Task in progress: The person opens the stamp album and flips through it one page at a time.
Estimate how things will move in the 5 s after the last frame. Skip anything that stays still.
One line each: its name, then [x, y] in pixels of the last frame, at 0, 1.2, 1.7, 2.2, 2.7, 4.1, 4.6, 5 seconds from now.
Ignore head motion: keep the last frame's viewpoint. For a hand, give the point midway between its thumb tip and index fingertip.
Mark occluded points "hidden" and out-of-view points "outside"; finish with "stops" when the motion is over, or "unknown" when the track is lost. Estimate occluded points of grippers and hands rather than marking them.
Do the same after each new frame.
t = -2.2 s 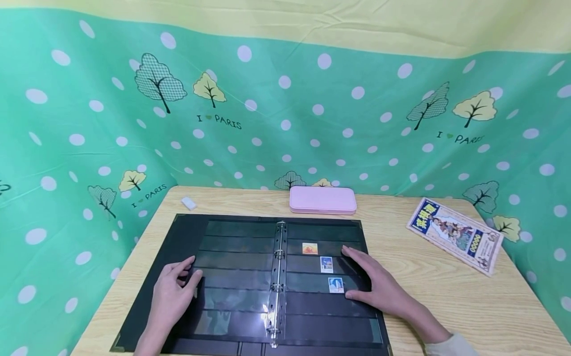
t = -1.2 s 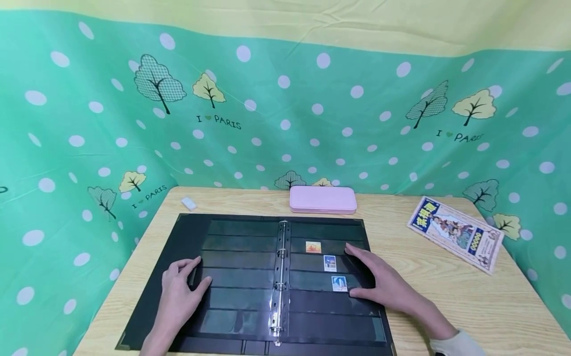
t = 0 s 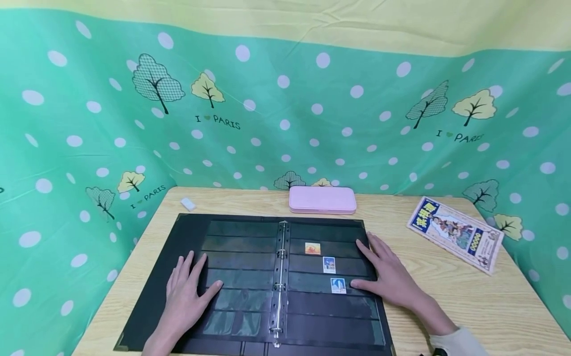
black album page with three stamps: [332, 284] [332, 285] [333, 284] [332, 284] [333, 278] [288, 267] [262, 264] [247, 264]
left hand: [209, 270] [209, 271] [210, 270] [209, 270] [209, 270] [285, 236] [249, 239] [224, 244]
right hand: [352, 262] [354, 261] [357, 258] [374, 248] [378, 249] [331, 271] [345, 266] [364, 256]

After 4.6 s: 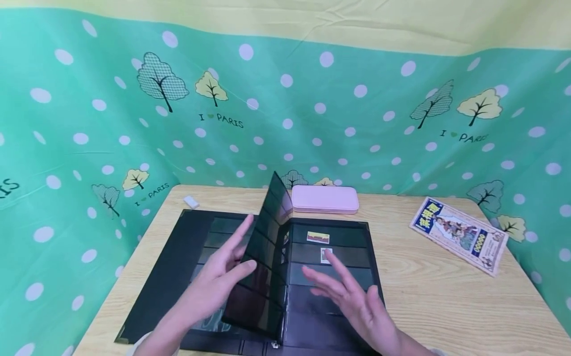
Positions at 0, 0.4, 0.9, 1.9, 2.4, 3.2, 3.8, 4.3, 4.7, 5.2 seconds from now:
black album page with three stamps: [264, 261] [249, 262] [244, 263] [233, 264] [229, 268] [230, 274] [232, 276] [236, 276] stops
left hand: [251, 237] [226, 241] [213, 246] [190, 248] [184, 254] [183, 266] [192, 268] [196, 271] stops
right hand: [347, 264] [366, 255] [350, 275] [340, 290] stops

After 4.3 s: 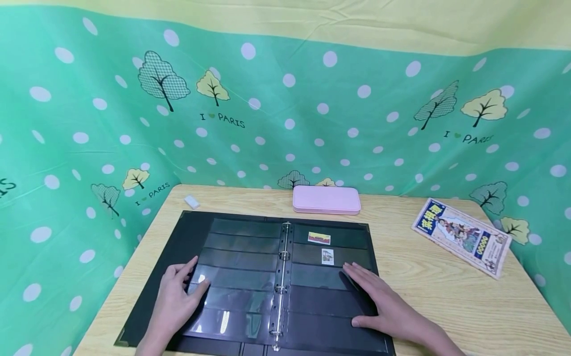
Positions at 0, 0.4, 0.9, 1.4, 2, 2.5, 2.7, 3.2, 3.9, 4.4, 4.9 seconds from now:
left hand: [197, 272] [196, 271] [198, 272] [200, 274] [216, 277] [222, 280] unknown
right hand: [341, 292] [341, 292] [341, 292] [343, 292] [360, 266] [357, 253] [357, 255] [356, 257] [354, 259] [358, 255] [371, 264]

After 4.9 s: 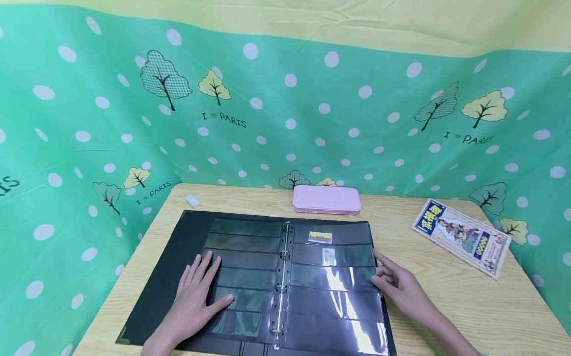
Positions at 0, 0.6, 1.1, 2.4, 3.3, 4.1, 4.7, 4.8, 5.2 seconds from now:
black album page with yellow and white stamps: [335, 283] [333, 283] [326, 282] [295, 274] [258, 271] [247, 269] [244, 265] [242, 264] [233, 267]
right hand: [372, 264] [374, 274] [361, 273] [335, 283] [352, 273] [342, 293] [341, 293] unknown

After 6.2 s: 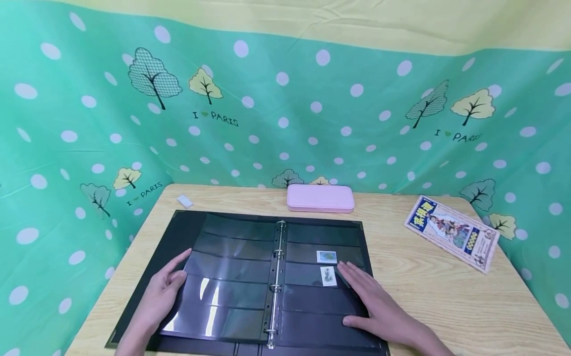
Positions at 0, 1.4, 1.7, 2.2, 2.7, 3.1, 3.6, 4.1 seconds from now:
left hand: [181, 264] [195, 269] stops
right hand: [335, 291] [336, 290] [346, 274] [353, 245] [349, 251] [348, 253] [348, 256] [355, 249]

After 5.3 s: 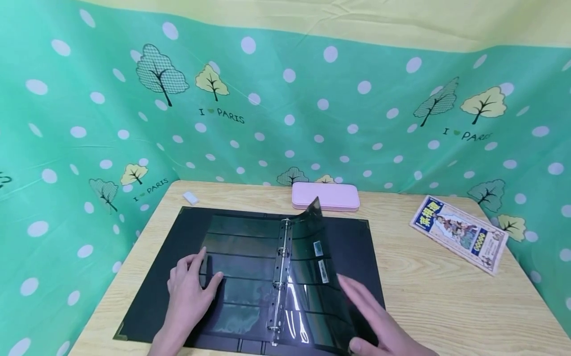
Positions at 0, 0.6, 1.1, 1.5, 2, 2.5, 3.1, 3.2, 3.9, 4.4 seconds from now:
black album page with two pale stamps: [316, 279] [297, 274] [288, 268] [286, 272] [268, 270] [246, 266] [245, 263] [246, 262] [232, 261] [227, 270]
left hand: [208, 263] [245, 264] [268, 270] [264, 269] [239, 253] [212, 249] [210, 247] [210, 245] [188, 239] [180, 249]
right hand: [342, 300] [319, 312] [329, 303] [336, 294] [351, 284] [343, 290] [336, 314] stops

